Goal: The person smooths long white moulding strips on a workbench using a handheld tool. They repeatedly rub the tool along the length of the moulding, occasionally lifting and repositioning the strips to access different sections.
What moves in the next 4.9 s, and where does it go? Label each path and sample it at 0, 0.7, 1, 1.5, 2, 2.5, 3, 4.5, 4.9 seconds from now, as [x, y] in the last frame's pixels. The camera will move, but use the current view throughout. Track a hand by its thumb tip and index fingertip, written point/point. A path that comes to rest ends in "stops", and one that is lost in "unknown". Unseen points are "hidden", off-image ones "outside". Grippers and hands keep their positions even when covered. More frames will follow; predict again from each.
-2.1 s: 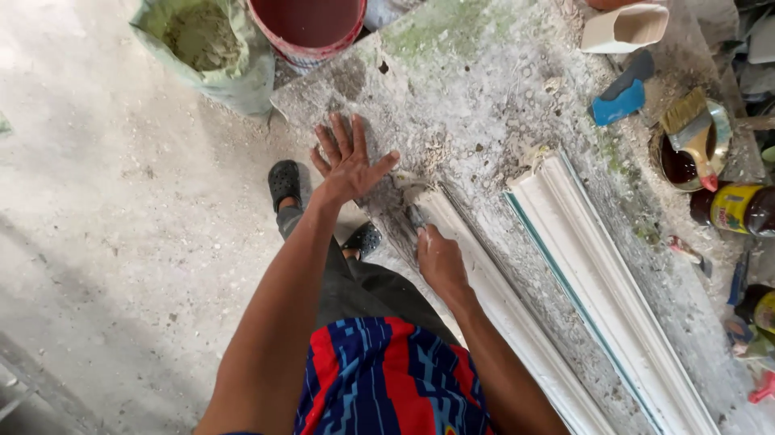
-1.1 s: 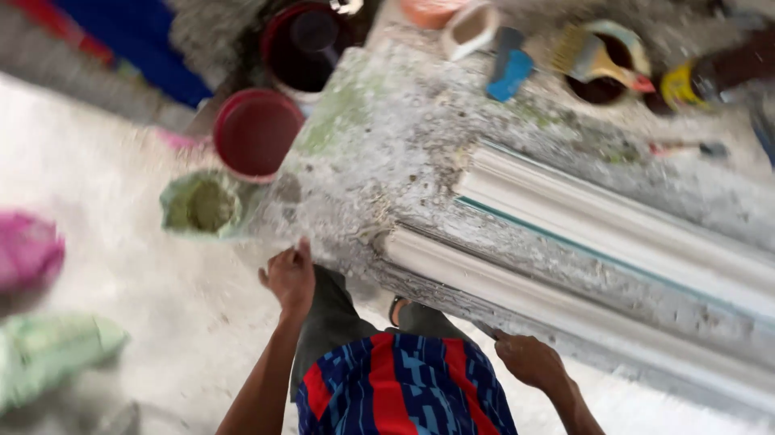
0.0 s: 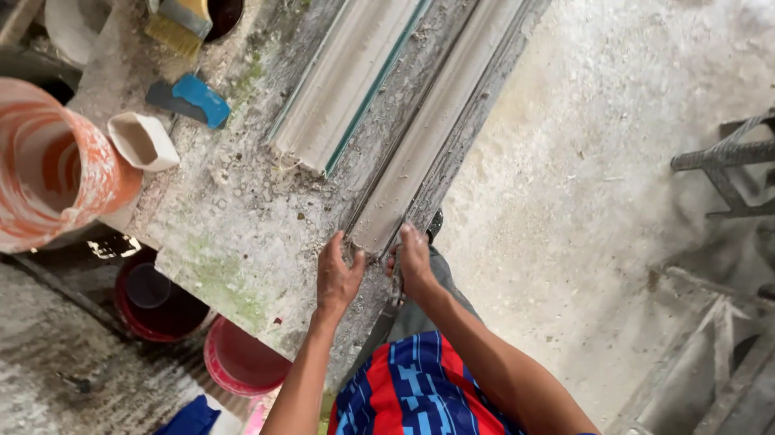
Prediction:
small metal scraper with yellow-marked handle: [398, 266] [446, 155] [389, 250] [495, 59] [436, 172] [474, 102] [424, 171] outside [507, 31]
left hand: [361, 253]/[339, 230] [356, 250]/[335, 227] [365, 226]/[349, 203] [383, 208]/[351, 176] [386, 208]/[350, 172] [384, 198]/[348, 169] [380, 193]/[346, 168] [460, 41]/[427, 22] [456, 38]/[423, 25]
right hand: [404, 228]/[400, 225] [449, 127]/[442, 133] [397, 213]/[402, 208] [502, 29]/[488, 42] [456, 152]/[440, 155] [490, 81]/[475, 88] [436, 136]/[434, 137] outside [526, 2]/[505, 22]

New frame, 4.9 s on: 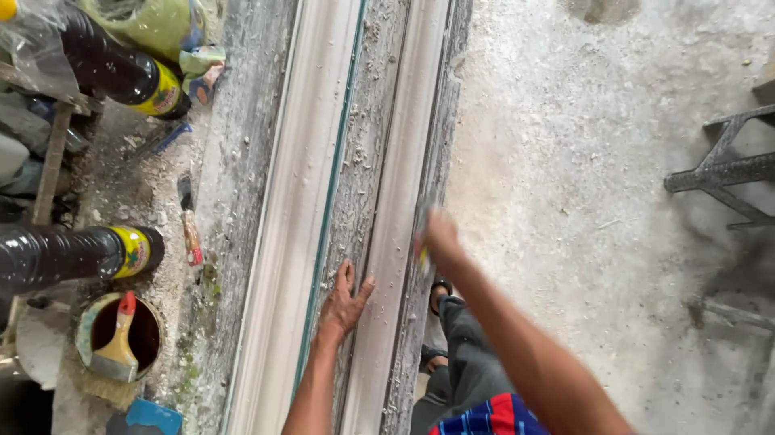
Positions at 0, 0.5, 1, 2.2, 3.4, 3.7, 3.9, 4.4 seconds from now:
small metal scraper with yellow-marked handle: [425, 239] [436, 182] [412, 364] [452, 80] [466, 47] [442, 201] [449, 136] outside
left hand: [373, 282]/[342, 261] [374, 283]/[342, 262] [374, 280]/[344, 259] [384, 186]/[367, 175] [400, 92]/[375, 88] stops
right hand: [432, 208]/[420, 229] [443, 161]/[430, 172] [423, 330]/[414, 337] [441, 43]/[440, 63] [470, 23]/[458, 35] [455, 166]/[443, 178] [460, 108]/[448, 121] outside

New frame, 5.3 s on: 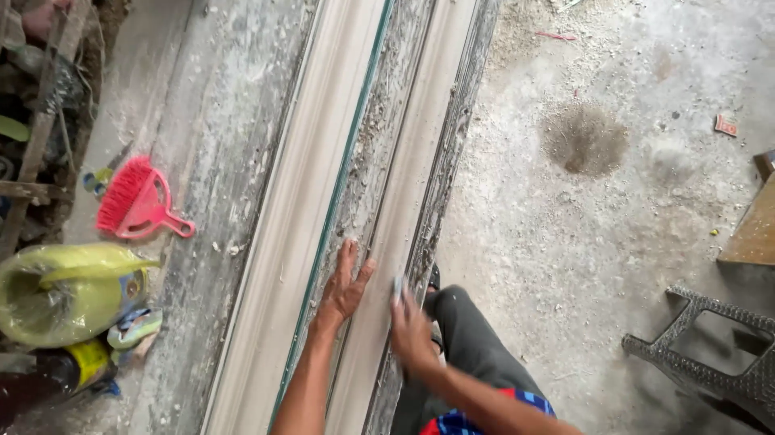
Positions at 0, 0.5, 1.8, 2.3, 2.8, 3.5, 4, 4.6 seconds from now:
small metal scraper with yellow-marked handle: [398, 304] [467, 72] [453, 160] [466, 97] [478, 75] [460, 73] outside outside
left hand: [375, 268]/[346, 243] [381, 198]/[361, 184] [410, 121]/[382, 119] [406, 125]/[378, 123] [399, 119]/[378, 126] [397, 137]/[375, 136] [420, 48]/[397, 47] outside
right hand: [398, 303]/[404, 289] [463, 35]/[456, 57] [465, 135]/[449, 153] [474, 74]/[461, 82] [484, 42]/[470, 60] [459, 48]/[450, 70] outside outside

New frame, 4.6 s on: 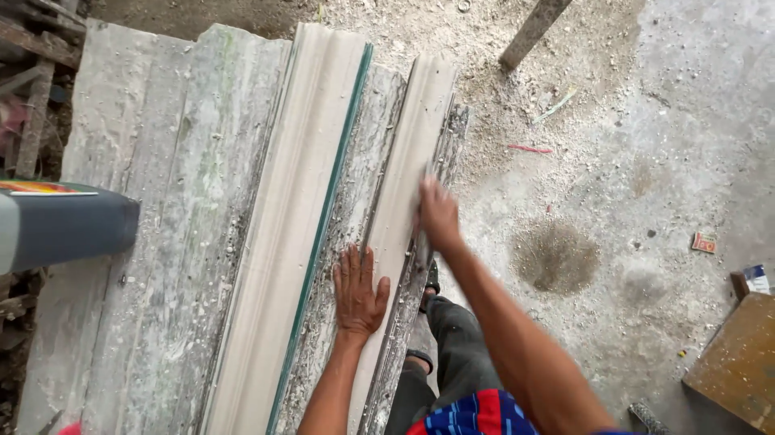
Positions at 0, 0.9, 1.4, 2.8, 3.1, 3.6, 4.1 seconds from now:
small metal scraper with yellow-marked handle: [427, 205] [439, 162] [451, 123] [413, 259] [440, 197] [454, 156] [424, 253]
right hand: [426, 187]/[417, 204] [440, 130]/[431, 146] [454, 92]/[445, 113] [413, 249]/[413, 245] [445, 161]/[434, 177] [467, 141]/[453, 143] [441, 228]/[424, 236]

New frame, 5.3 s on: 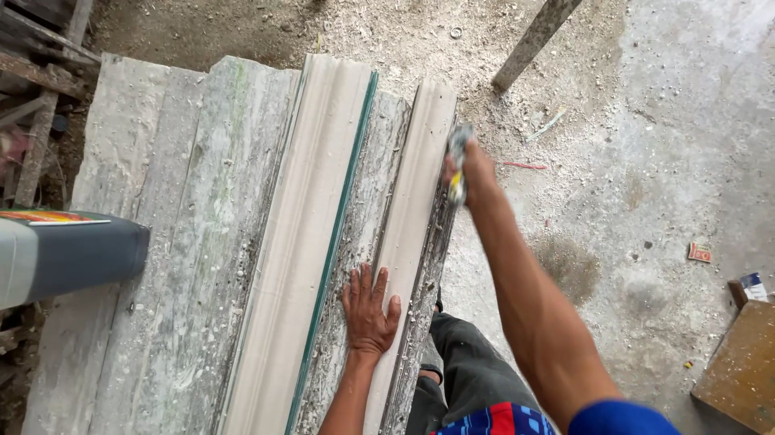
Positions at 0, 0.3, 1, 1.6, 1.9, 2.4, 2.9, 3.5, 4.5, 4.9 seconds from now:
small metal scraper with yellow-marked handle: [458, 164] [426, 318] [406, 322] [419, 261] [431, 195] [451, 124] [460, 120] [451, 170] [461, 186] [500, 124]
right hand: [472, 140]/[455, 147] [438, 285]/[426, 294] [404, 321]/[414, 304] [419, 259]/[429, 242] [428, 201]/[439, 191] [448, 129]/[442, 137] [457, 112]/[447, 133] [450, 159]/[455, 156] [475, 158]/[459, 161] [507, 106]/[489, 112]

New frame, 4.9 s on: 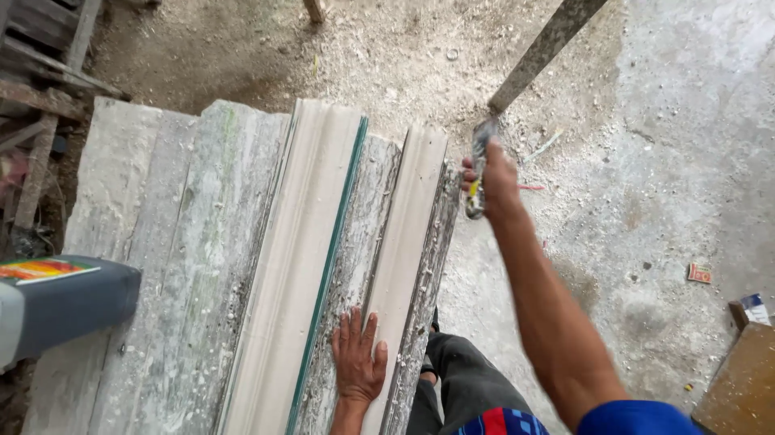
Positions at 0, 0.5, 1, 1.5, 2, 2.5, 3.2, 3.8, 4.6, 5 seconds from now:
small metal scraper with yellow-marked handle: [480, 169] [420, 414] [491, 143] [468, 237] [456, 272] [469, 289] [444, 369] [488, 229] [403, 390] [415, 327]
left hand: [380, 343]/[370, 314] [378, 344]/[369, 313] [378, 344]/[369, 314] [380, 342]/[371, 312] [381, 345]/[371, 316] [383, 350]/[374, 320] outside outside outside outside
right hand: [486, 152]/[469, 156] [438, 416]/[420, 406] [496, 164]/[500, 171] [468, 229]/[470, 244] [474, 281]/[455, 266] [493, 295]/[478, 282] [460, 371]/[443, 364] [478, 247]/[472, 236] [416, 394]/[401, 384] [431, 330]/[420, 318]

